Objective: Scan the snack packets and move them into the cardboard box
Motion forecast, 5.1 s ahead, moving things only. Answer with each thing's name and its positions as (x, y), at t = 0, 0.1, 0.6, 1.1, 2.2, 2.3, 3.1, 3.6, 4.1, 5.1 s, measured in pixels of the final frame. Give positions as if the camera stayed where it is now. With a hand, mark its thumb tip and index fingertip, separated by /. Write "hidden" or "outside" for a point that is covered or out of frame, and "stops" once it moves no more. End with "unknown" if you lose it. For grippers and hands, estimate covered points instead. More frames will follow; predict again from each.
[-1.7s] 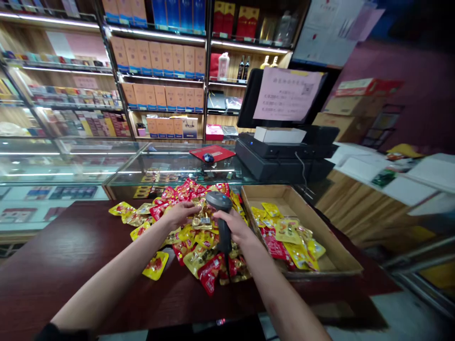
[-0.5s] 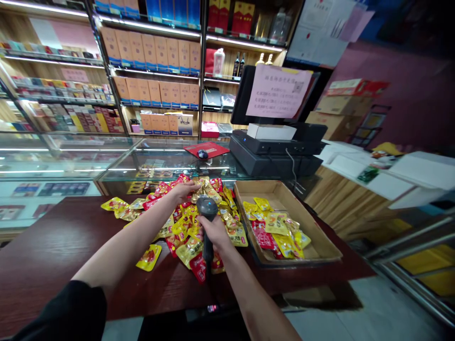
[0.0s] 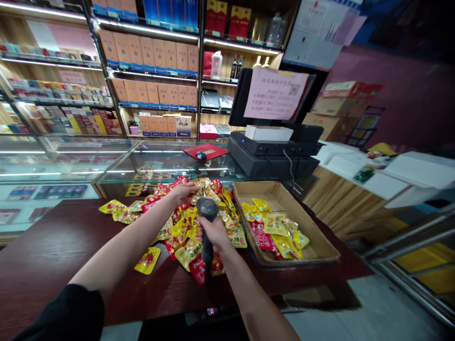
black handheld barcode scanner: (208, 224) (213, 221) (280, 210) (290, 216) (176, 226) (179, 223) (233, 208) (231, 204) (217, 213) (222, 213)
small shiny gold snack packet: (202, 188) (204, 189) (260, 201) hidden hidden hidden hidden hidden hidden hidden
large gold snack packet: hidden hidden (182, 215) (182, 215) (150, 227) (152, 223) (207, 204) (206, 210) (203, 181) (205, 187)
left hand: (203, 187)/(197, 185) (205, 188)/(199, 186) (259, 186)/(256, 191) (249, 196)/(249, 197) (140, 227)/(141, 218) (140, 224)/(141, 215) (200, 206)/(204, 195) (216, 205)/(216, 204) (207, 177)/(204, 174) (209, 181)/(207, 179)
right hand: (197, 218)/(200, 223) (203, 215)/(204, 217) (274, 200)/(271, 196) (282, 206)/(280, 202) (165, 223)/(167, 220) (168, 219)/(171, 217) (225, 205)/(224, 201) (223, 205)/(222, 201) (205, 210)/(205, 213) (212, 209)/(213, 205)

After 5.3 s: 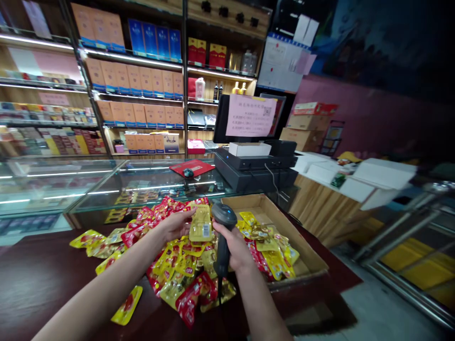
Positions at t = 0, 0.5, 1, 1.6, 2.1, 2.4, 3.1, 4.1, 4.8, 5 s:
black handheld barcode scanner: (224, 232) (280, 249) (317, 255) (244, 242) (172, 252) (164, 252) (182, 235) (200, 250) (203, 248) (222, 235)
large gold snack packet: (200, 223) (245, 245) (278, 248) (264, 260) stops
gold snack packet: hidden (146, 250) (146, 250) (146, 250) (143, 246) (146, 241) (161, 238) (190, 217) (190, 218) (200, 225)
left hand: (198, 210)/(201, 214) (234, 218)/(252, 230) (263, 217)/(284, 231) (184, 214)/(199, 218) (129, 242)/(134, 232) (147, 248)/(145, 234) (162, 232)/(166, 226) (191, 211)/(188, 208) (190, 212)/(188, 210) (200, 213)/(201, 215)
right hand: (215, 224)/(213, 219) (273, 238)/(265, 231) (306, 241)/(298, 234) (235, 236)/(232, 227) (159, 244)/(162, 240) (155, 243)/(158, 240) (174, 229)/(172, 223) (187, 244)/(190, 255) (192, 243)/(192, 244) (213, 230)/(213, 225)

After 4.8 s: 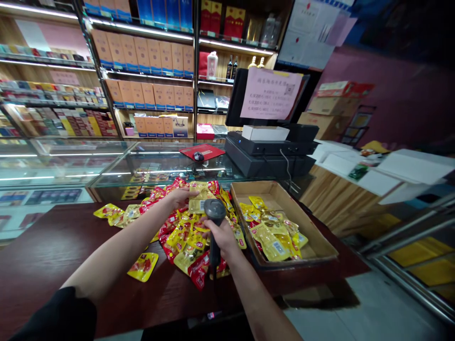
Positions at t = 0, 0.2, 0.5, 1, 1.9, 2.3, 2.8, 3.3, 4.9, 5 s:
black handheld barcode scanner: (215, 225) (234, 215) (271, 208) (302, 204) (220, 222) (220, 227) (217, 217) (213, 216) (207, 229) (207, 228)
gold snack packet: (201, 199) (212, 206) (248, 201) hidden hidden hidden hidden hidden hidden hidden
small yellow snack packet: hidden hidden hidden hidden (198, 216) (198, 216) (194, 217) (196, 210) hidden (194, 193)
left hand: (202, 193)/(199, 191) (212, 194)/(213, 196) (237, 178)/(248, 190) (261, 175)/(258, 189) (163, 207)/(177, 208) (184, 214)/(188, 213) (185, 212)/(178, 225) (193, 210)/(189, 216) unknown
right hand: (204, 220)/(204, 221) (225, 210)/(225, 205) (262, 198)/(260, 194) (294, 193)/(291, 191) (209, 217)/(210, 212) (210, 223)/(212, 218) (210, 210)/(208, 205) (204, 213)/(203, 207) (195, 224)/(198, 233) (196, 224)/(198, 233)

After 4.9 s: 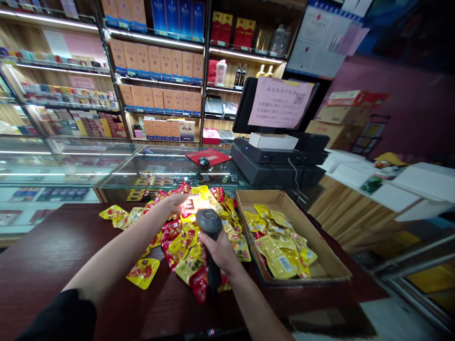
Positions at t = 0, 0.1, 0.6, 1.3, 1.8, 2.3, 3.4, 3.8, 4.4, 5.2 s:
black handheld barcode scanner: (211, 239) (211, 239) (240, 221) (290, 209) (240, 213) (219, 209) (217, 229) (219, 231) (218, 243) (211, 248)
small yellow snack packet: hidden (199, 200) (215, 208) (257, 212) stops
small red snack packet: hidden hidden hidden hidden hidden (190, 204) (192, 216) (199, 224) (199, 200) (200, 199)
right hand: (199, 233)/(202, 243) (200, 233)/(202, 242) (232, 213)/(230, 208) (281, 200)/(279, 196) (232, 206)/(230, 203) (211, 203)/(212, 203) (209, 224)/(208, 217) (209, 227)/(209, 225) (207, 237)/(206, 244) (198, 245)/(202, 254)

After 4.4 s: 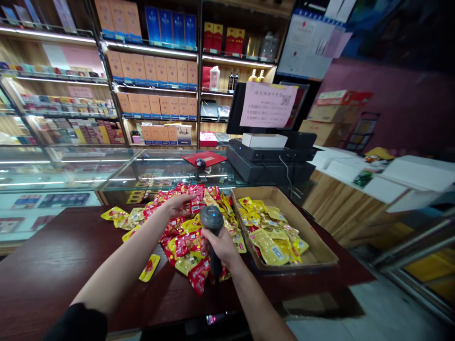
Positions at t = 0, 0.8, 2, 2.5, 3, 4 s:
black handheld barcode scanner: (213, 234) (207, 238) (261, 217) (304, 219) (240, 225) (210, 234)
small red snack packet: (196, 198) (197, 198) (233, 207) (265, 220) stops
left hand: (198, 196)/(195, 199) (200, 199)/(194, 200) (234, 189)/(239, 197) (265, 188)/(264, 197) (198, 200)/(203, 204) (195, 250)/(194, 230)
right hand: (202, 229)/(202, 236) (195, 236)/(199, 244) (254, 207)/(252, 203) (296, 208)/(295, 205) (231, 216)/(229, 212) (203, 225)/(202, 221)

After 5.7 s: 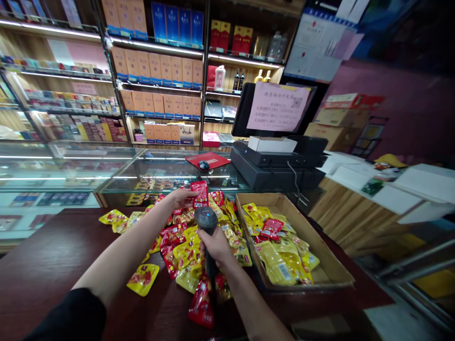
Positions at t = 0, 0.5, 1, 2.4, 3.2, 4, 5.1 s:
black handheld barcode scanner: (208, 234) (208, 233) (219, 229) (276, 239) (240, 287) (222, 280) (214, 224)
red snack packet: (200, 194) (200, 194) (202, 199) (287, 245) stops
large red snack packet: (202, 303) (202, 303) (202, 303) (202, 303) (206, 296) (194, 287) (193, 200)
left hand: (202, 193)/(197, 193) (203, 195)/(196, 195) (204, 199)/(199, 199) (227, 212)/(229, 208) (201, 285)/(204, 274) (205, 289)/(203, 278) (198, 200)/(195, 201)
right hand: (196, 231)/(200, 238) (197, 228)/(199, 234) (209, 224)/(209, 222) (265, 231)/(262, 221) (230, 285)/(228, 274) (211, 282)/(207, 271) (202, 222)/(202, 219)

